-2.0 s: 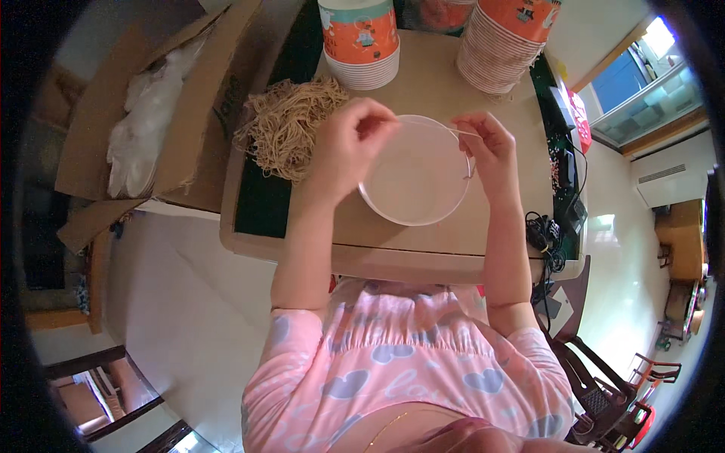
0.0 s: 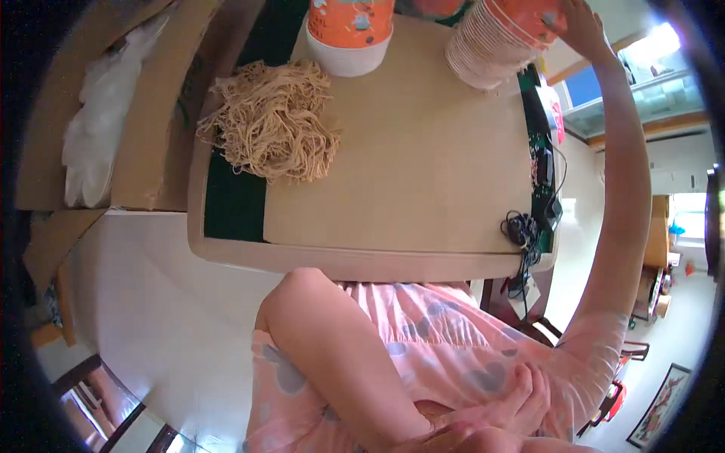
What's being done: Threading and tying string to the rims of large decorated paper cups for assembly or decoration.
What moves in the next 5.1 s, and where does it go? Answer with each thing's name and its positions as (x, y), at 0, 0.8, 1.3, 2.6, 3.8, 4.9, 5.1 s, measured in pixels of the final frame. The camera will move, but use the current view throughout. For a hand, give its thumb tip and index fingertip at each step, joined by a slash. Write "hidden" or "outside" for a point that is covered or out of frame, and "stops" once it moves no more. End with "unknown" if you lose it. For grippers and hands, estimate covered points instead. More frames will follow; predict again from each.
large orange paper cup: (351, 20) (351, 20) (351, 20) (477, 122) (461, 166) stops
large orange paper cup: hidden hidden hidden outside outside (397, 96) (397, 96)
left hand: (400, 312)/(415, 288) (345, 217)/(343, 202) (323, 79)/(323, 71) (321, 6)/(319, 4) outside (295, 109)/(291, 111) (295, 112)/(290, 111)
right hand: (561, 35)/outside (496, 155)/(496, 148) (507, 110)/(509, 104) (519, 103)/(525, 76) outside (394, 270)/(383, 260) (386, 272)/(376, 262)

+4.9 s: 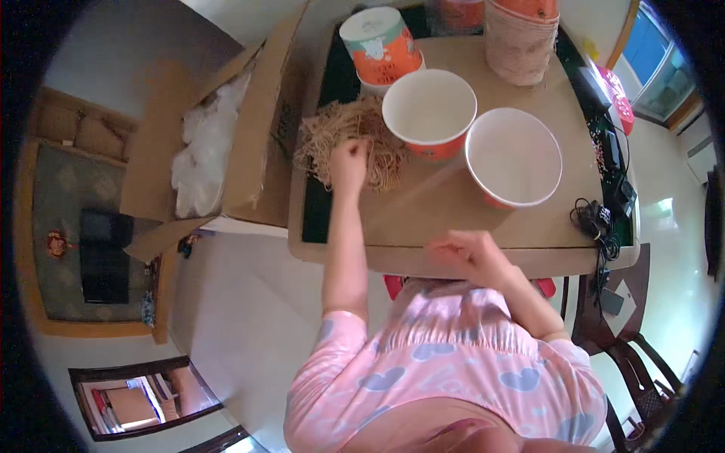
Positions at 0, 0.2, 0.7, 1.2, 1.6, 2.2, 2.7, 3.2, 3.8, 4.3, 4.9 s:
large orange paper cup: (512, 157) (512, 157) (512, 157) (512, 157) (506, 161) (472, 179) (478, 166) (485, 155) (516, 162) (525, 162) (513, 156)
piece of beige string: hidden hidden (423, 206) (479, 233) (497, 224) (520, 212) (507, 213) (515, 199) (524, 219) (524, 225) (515, 199)
left hand: (363, 135)/(361, 138) (362, 137)/(360, 138) (433, 248)/(430, 245) (409, 259)/(409, 249) (495, 225)/(515, 199) (460, 232)/(470, 213) (500, 207)/(496, 198) (502, 196)/(499, 185) (513, 226)/(526, 212) (519, 218)/(515, 216) (504, 190)/(511, 183)
right hand: (449, 254)/(439, 246) (447, 260)/(438, 252) (434, 223)/(415, 226) (524, 216)/(515, 234) (522, 231)/(517, 221) (527, 216)/(524, 210) (513, 218)/(514, 217) (515, 213)/(521, 210) (527, 221)/(522, 221) (518, 230)/(525, 220) (514, 204)/(521, 202)

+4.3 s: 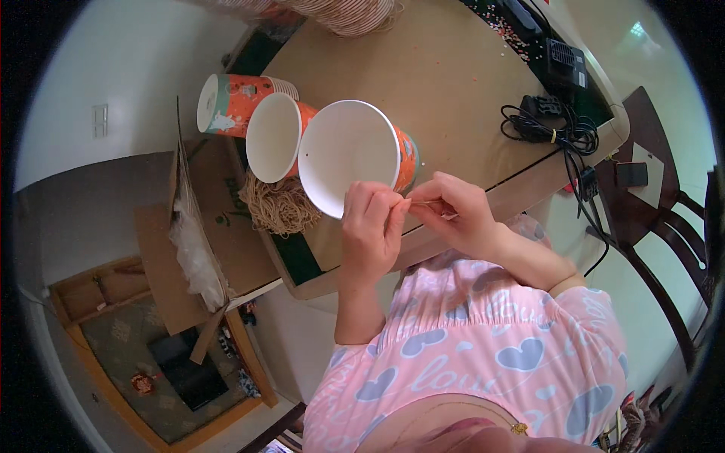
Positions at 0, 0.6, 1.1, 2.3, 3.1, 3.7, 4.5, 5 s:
large orange paper cup: (355, 154) (351, 147) (353, 145) (311, 193) stops
piece of beige string: (417, 204) (406, 171) (408, 170) (374, 236) (363, 185) (361, 242) (347, 200) (342, 202)
left hand: (406, 200)/(398, 204) (386, 173)/(387, 160) (392, 173)/(392, 165) (359, 176)/(359, 177) (368, 196)/(377, 179) (345, 184)/(355, 193) (339, 201)/(339, 192) (334, 201)/(331, 191)
right hand: (414, 212)/(414, 199) (411, 175)/(416, 169) (408, 173)/(412, 166) (367, 182)/(369, 170) (363, 167)/(365, 162) (361, 194)/(356, 187) (351, 199)/(351, 192) (351, 197)/(351, 192)

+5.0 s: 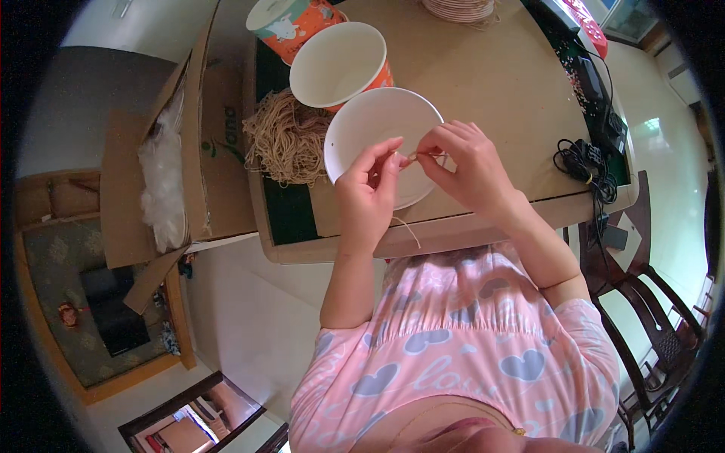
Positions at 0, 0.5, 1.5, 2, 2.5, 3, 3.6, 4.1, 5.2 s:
large orange paper cup: (384, 133) (384, 133) (384, 133) (384, 133) (384, 133) (384, 133) (384, 133) (384, 133) (391, 159)
piece of beige string: (411, 160) (407, 159) (402, 158) (390, 163) (387, 164) (383, 162) (389, 159) (409, 165) (400, 142)
left hand: (401, 156)/(401, 144) (396, 162)/(393, 156) (390, 165)/(388, 159) (382, 166)/(379, 161) (381, 169)/(378, 163) (372, 165)/(369, 162) (380, 166)/(381, 157) (401, 171)/(397, 170) (348, 150)/(363, 150)
right hand: (424, 158)/(429, 153) (421, 165)/(426, 152) (408, 164)/(405, 146) (406, 168)/(406, 161) (401, 168)/(401, 161) (399, 170)/(401, 162) (405, 165)/(404, 156) (421, 172)/(420, 162) (455, 174)/(448, 162)

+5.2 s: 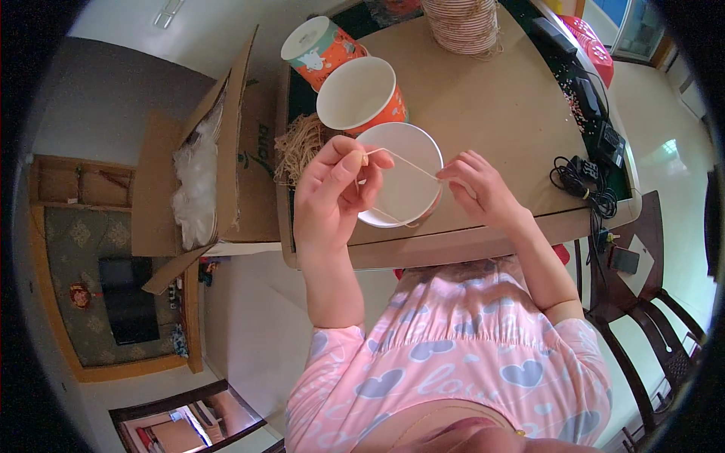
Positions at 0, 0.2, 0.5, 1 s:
large orange paper cup: (397, 176) (401, 177) (434, 201) (431, 148)
piece of beige string: (397, 156) (399, 159) (370, 154) (391, 160)
left hand: (349, 154)/(361, 156) (353, 162)/(363, 164) (313, 171)/(324, 174) (370, 192)/(389, 169)
right hand: (452, 189)/(444, 177) (444, 179)/(447, 168) (451, 146)/(453, 138) (435, 146)/(427, 125)

